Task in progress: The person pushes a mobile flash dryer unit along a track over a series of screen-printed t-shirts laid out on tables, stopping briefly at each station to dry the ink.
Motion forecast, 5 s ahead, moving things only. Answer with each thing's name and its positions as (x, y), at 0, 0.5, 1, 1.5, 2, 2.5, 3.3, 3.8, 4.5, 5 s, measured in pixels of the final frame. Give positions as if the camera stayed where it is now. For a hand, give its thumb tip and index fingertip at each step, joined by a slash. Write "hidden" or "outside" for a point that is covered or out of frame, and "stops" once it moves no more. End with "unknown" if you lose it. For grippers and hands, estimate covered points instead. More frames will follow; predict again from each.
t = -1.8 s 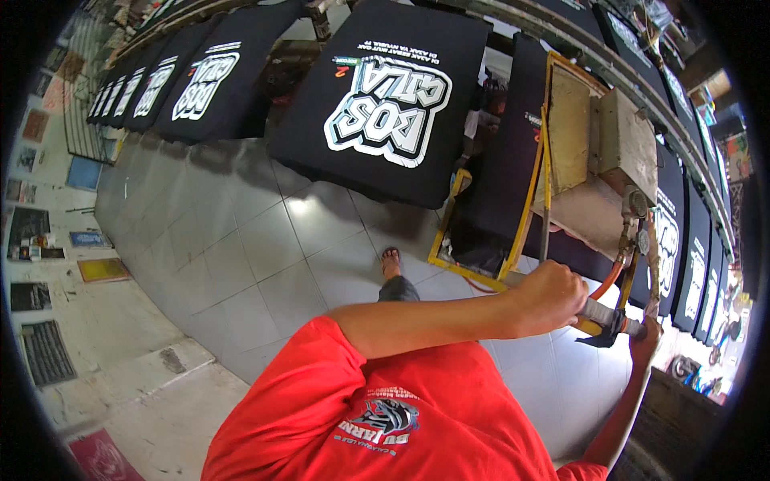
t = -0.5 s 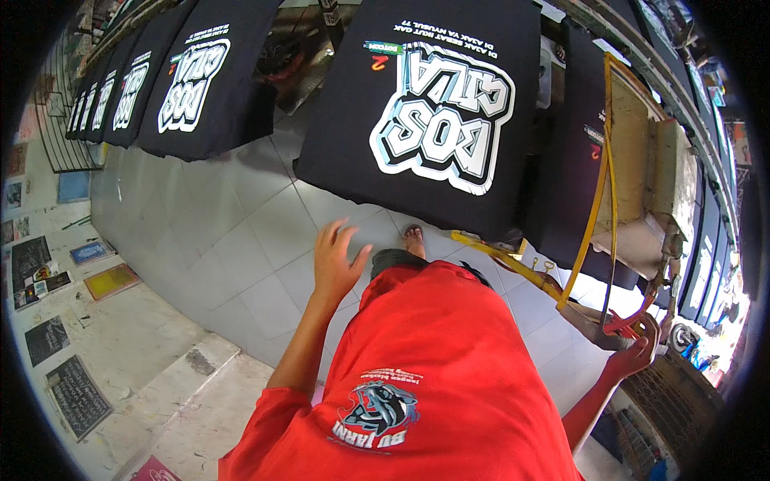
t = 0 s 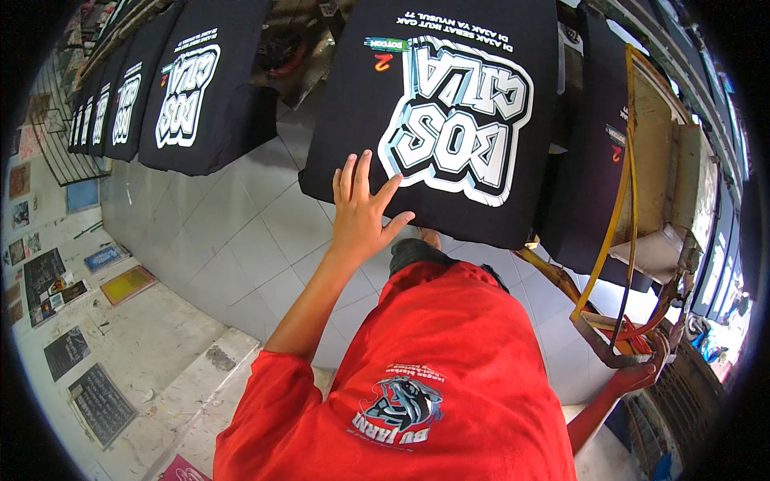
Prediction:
yellow-framed mobile flash dryer: (656, 240) (661, 237) (660, 238) (659, 237) (650, 240) (668, 295) (636, 358) (661, 363) (680, 354) (681, 353)
left hand: (412, 214)/(398, 175) (410, 211)/(395, 168) (427, 124)/(407, 80) (431, 101)/(406, 66) (591, 371)/(622, 307) (603, 352)/(597, 341) (573, 431)/(573, 422) (614, 417)/(616, 411) (646, 393)/(647, 383) (649, 387)/(649, 377)
right hand: (651, 370)/(656, 336) (650, 365)/(654, 334) (647, 362)/(653, 332) (641, 358)/(650, 330) (670, 365)/(676, 355) (638, 345)/(652, 341) (600, 417)/(618, 416) (634, 410)/(645, 407) (663, 375)/(671, 379) (667, 371)/(674, 375)

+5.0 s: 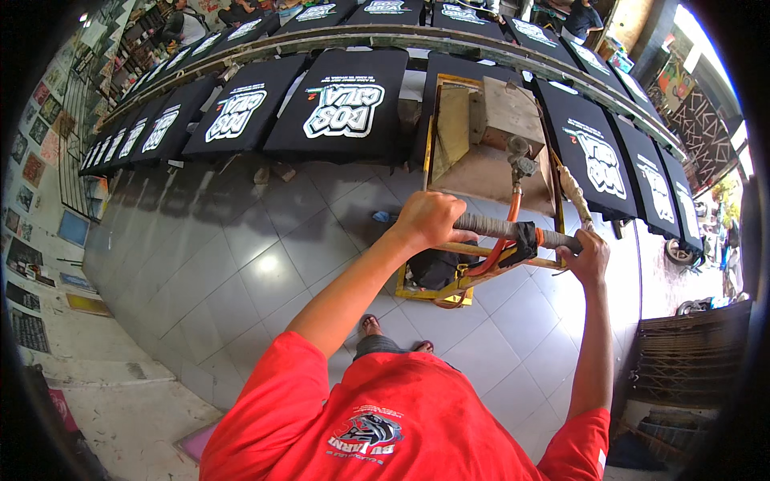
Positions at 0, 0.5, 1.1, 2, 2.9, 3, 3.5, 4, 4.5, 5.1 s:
yellow-framed mobile flash dryer: (496, 171) (497, 177) (507, 181) (501, 173) (500, 169) (502, 169) (506, 173) (507, 189) (512, 182) (495, 118)
left hand: (475, 241)/(447, 218) (468, 245)/(439, 223) (459, 248)/(430, 226) (463, 239)/(438, 217) (461, 241)/(434, 218) (460, 241)/(434, 217) (466, 244)/(433, 222) (459, 229)/(430, 202) (467, 224)/(433, 201) (457, 159)/(426, 139)
right hand: (557, 250)/(577, 247) (548, 254)/(572, 251) (540, 253)/(564, 248) (543, 246)/(567, 241) (540, 246)/(567, 243) (539, 244)/(567, 243) (541, 251)/(566, 247) (537, 239)/(561, 233) (539, 235)/(564, 229) (527, 175)/(550, 168)

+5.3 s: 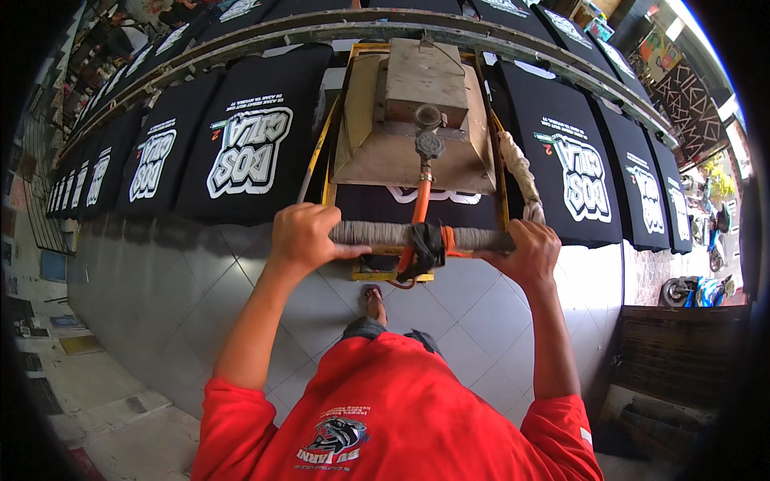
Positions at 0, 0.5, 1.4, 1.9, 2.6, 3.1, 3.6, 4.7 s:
yellow-framed mobile flash dryer: (415, 152) (425, 139) (435, 152) (433, 152) (438, 151) stops
left hand: (369, 250)/(321, 232) (379, 242)/(331, 226) (388, 252)/(341, 232) (387, 254)/(342, 237) (390, 247)/(345, 230) (388, 236)/(344, 214) (386, 231)/(343, 208) (381, 230)/(339, 211)
right hand: (472, 256)/(514, 243) (480, 248)/(521, 235) (491, 259)/(525, 243) (489, 263)/(526, 246) (491, 253)/(529, 244) (487, 239)/(524, 232) (485, 236)/(521, 227) (481, 234)/(518, 227)

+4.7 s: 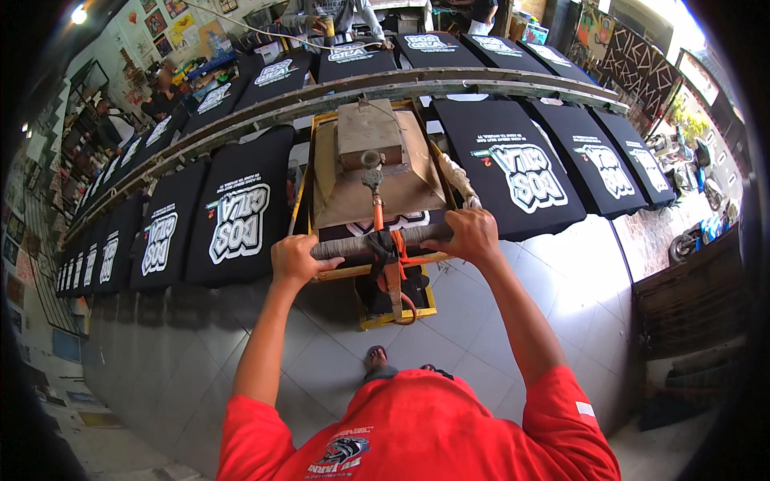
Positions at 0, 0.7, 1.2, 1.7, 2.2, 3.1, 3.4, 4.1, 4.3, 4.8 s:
yellow-framed mobile flash dryer: (373, 190) (375, 194) (374, 193) (375, 196) (378, 213) (398, 304) (395, 309) (399, 316) (402, 315) (407, 315)
left hand: (344, 261)/(309, 253) (343, 258)/(309, 250) (344, 259)/(309, 251) (342, 256)/(309, 247) (344, 275)/(313, 265) (386, 383)/(351, 369) (391, 390)/(354, 377) (391, 383)/(353, 374) stops
right hand: (424, 245)/(456, 231) (424, 244)/(456, 230) (426, 243)/(454, 228) (424, 241)/(453, 226) (427, 260)/(457, 243) (481, 353)/(505, 339) (482, 355)/(505, 340) (478, 352)/(506, 336) stops

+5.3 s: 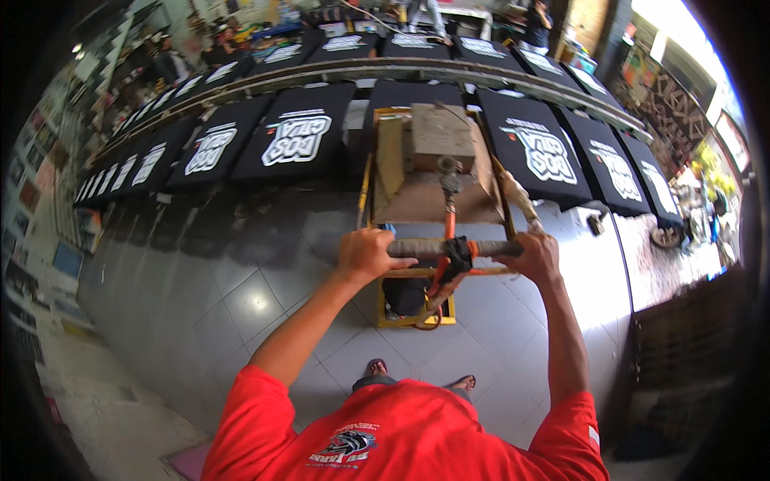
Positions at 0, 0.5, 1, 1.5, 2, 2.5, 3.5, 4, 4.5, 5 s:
yellow-framed mobile flash dryer: (436, 195) (520, 217) (573, 213) (574, 195) (578, 190) (587, 198) (579, 187) stops
left hand: (416, 265)/(382, 249) (505, 289)/(477, 271) (566, 270)/(545, 254) (576, 238)/(555, 225) (568, 237)/(546, 222) (554, 233)/(539, 217) (556, 228)/(534, 214) (561, 226)/(541, 213) stops
right hand: (495, 261)/(520, 249) (565, 291)/(584, 280) (605, 273)/(622, 267) (610, 242)/(624, 236) (603, 240)/(616, 234) (602, 240)/(611, 233) (598, 233)/(610, 226) stops

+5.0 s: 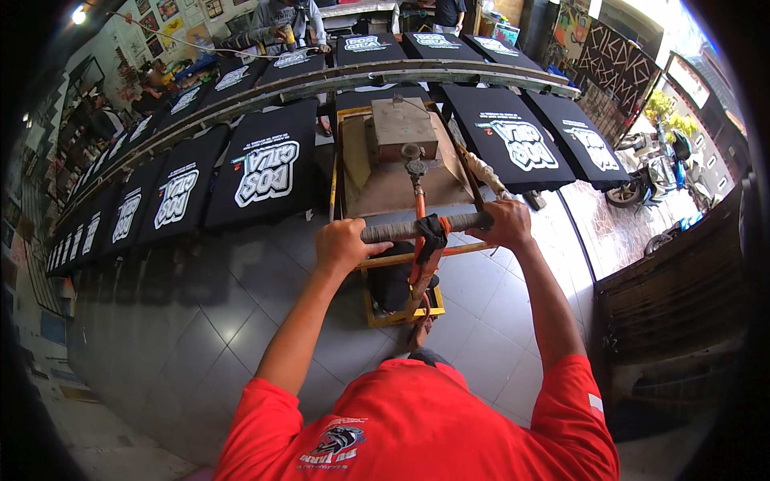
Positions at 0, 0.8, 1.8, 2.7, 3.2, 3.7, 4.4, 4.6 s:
yellow-framed mobile flash dryer: (407, 185) (404, 182) (406, 183) (404, 182) (406, 182) (406, 179) (399, 127) (404, 124)
left hand: (391, 247)/(356, 237) (387, 243)/(353, 232) (385, 244)/(350, 233) (385, 245)/(351, 234) (386, 246)/(351, 235) (392, 238)/(359, 228) (392, 171)/(363, 166) (391, 178)/(359, 173)
right hand: (468, 232)/(491, 220) (463, 231)/(488, 219) (461, 232)/(487, 221) (462, 232)/(488, 222) (463, 233)/(488, 223) (468, 226)/(490, 215) (458, 162)/(476, 153) (461, 173)/(476, 158)

